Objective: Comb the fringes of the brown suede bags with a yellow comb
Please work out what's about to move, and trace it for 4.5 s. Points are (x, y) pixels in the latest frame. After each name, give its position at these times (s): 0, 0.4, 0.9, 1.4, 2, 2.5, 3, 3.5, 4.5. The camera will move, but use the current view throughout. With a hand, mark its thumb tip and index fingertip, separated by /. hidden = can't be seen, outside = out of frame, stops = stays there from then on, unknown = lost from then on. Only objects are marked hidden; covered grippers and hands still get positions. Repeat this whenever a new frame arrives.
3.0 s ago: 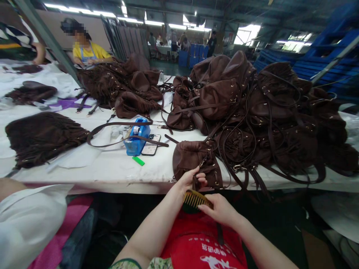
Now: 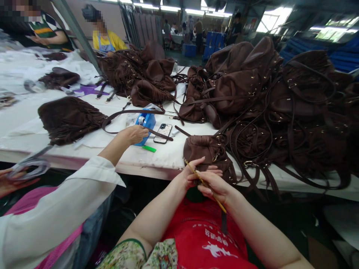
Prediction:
yellow wide-tooth comb: (205, 185) (205, 191) (207, 172) (201, 186) (211, 169) (203, 197) (220, 165) (219, 193) (250, 224)
brown suede fringed bag: (206, 157) (208, 157) (208, 157) (208, 157) (207, 155) (209, 156) (207, 156) (211, 161) (210, 165)
left hand: (204, 158)/(205, 170) (202, 163)/(199, 166) (201, 162)/(202, 167) (204, 162)/(206, 168) (204, 162)/(212, 165) (203, 160)/(215, 165) (203, 174)/(209, 183) (202, 165)/(196, 163) (212, 170)/(203, 150)
right hand: (198, 171)/(191, 177) (210, 197)/(207, 199) (208, 175)/(210, 177) (202, 188)/(204, 194) (210, 176)/(211, 179) (201, 208)/(209, 210) (222, 170)/(228, 174) (218, 195)/(224, 194) (256, 230)/(251, 233)

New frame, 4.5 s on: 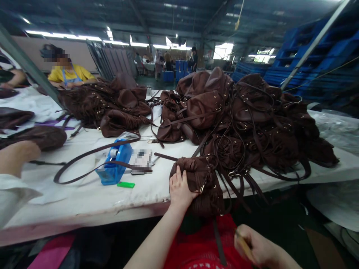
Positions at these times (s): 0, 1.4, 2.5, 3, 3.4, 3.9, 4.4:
yellow wide-tooth comb: (245, 247) (247, 174) (243, 173) (249, 162) (222, 171) (225, 179) (222, 183)
brown suede fringed bag: (196, 185) (200, 189) (200, 194) (198, 192) (198, 192) (200, 194) (200, 196)
left hand: (199, 190)/(186, 169) (195, 205)/(199, 204) (212, 180)/(212, 174) (211, 194)/(209, 177) (214, 197)/(213, 185) (194, 172)/(198, 170) (206, 179)/(208, 180)
right hand: (250, 255)/(249, 256) (237, 174)/(238, 171) (233, 171)/(232, 168) (240, 166)/(241, 162) (220, 182)/(215, 172) (215, 184)/(216, 175) (217, 190)/(210, 182)

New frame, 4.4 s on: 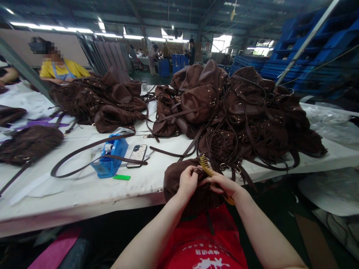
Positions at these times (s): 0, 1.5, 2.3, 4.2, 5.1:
yellow wide-tooth comb: (213, 175) (207, 171) (210, 170) (196, 171) (187, 204)
brown suede fringed bag: (192, 187) (185, 182) (183, 185) (178, 180) (178, 178)
right hand: (208, 181)/(202, 174) (207, 168)/(189, 167) (208, 160)/(196, 162) (195, 176)/(200, 173) (188, 204)/(197, 207)

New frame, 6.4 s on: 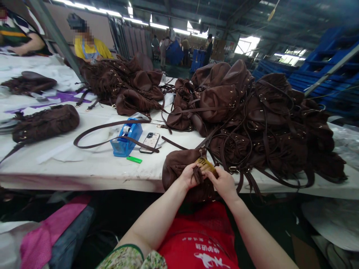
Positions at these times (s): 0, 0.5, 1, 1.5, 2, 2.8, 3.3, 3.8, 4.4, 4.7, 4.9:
yellow wide-tooth comb: (209, 167) (201, 192) (203, 176) (199, 211) (204, 178) (201, 175) (194, 174) (184, 174) (183, 192) (190, 189) (192, 166)
left hand: (199, 164)/(202, 165) (198, 163)/(197, 166) (198, 163)/(198, 166) (198, 163)/(197, 167) (198, 164)/(199, 167) (196, 209)/(197, 205) (187, 187)/(182, 172) (179, 184)/(181, 181) (184, 164)/(187, 169) (186, 168)/(187, 172) (184, 167)/(191, 168)
right hand: (205, 174)/(209, 178) (199, 196)/(207, 199) (203, 180)/(208, 184) (197, 221)/(208, 218) (201, 186)/(206, 189) (195, 179)/(194, 171) (188, 177)/(187, 168) (182, 177)/(174, 172) (182, 198)/(174, 190) (192, 198)/(187, 183) (194, 172)/(193, 176)

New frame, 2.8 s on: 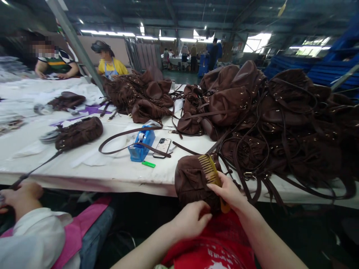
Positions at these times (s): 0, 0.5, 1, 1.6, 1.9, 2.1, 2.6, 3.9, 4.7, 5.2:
yellow wide-tooth comb: (213, 179) (207, 179) (196, 178) (196, 196) (203, 194) (204, 171) (195, 187) (208, 173) (198, 199) (201, 195)
left hand: (210, 215)/(211, 211) (200, 191)/(194, 176) (191, 188)/(193, 185) (196, 168)/(200, 174) (198, 172)/(200, 176) (196, 171)/(203, 172) (190, 168)/(200, 174) (204, 177)/(210, 182) (197, 166)/(209, 169) (200, 168)/(210, 170)
right hand: (208, 184)/(207, 175) (200, 182)/(199, 173) (195, 182)/(187, 176) (195, 203)/(187, 194) (206, 204)/(200, 188) (206, 177)/(206, 181) (197, 191)/(202, 194) (206, 184)/(207, 189) (197, 205)/(205, 209) (198, 202)/(202, 209)

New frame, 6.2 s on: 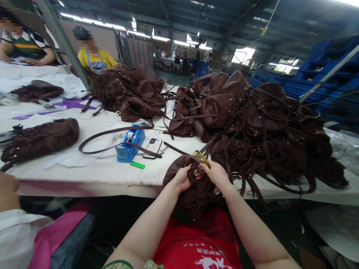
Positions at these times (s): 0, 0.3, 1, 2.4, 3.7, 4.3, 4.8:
yellow wide-tooth comb: (204, 161) (202, 160) (198, 168) (213, 183) (205, 164) (211, 160) (209, 186)
left hand: (193, 165)/(201, 166) (193, 165)/(199, 166) (186, 159)/(199, 163) (194, 163)/(196, 168) (198, 168)/(194, 171) (193, 178)/(198, 180) (191, 167)/(194, 177)
right hand: (203, 164)/(205, 168) (201, 165)/(204, 168) (198, 173)/(200, 176) (207, 199)/(208, 191) (199, 169)/(199, 164) (205, 162)/(207, 160) (208, 202)/(203, 189)

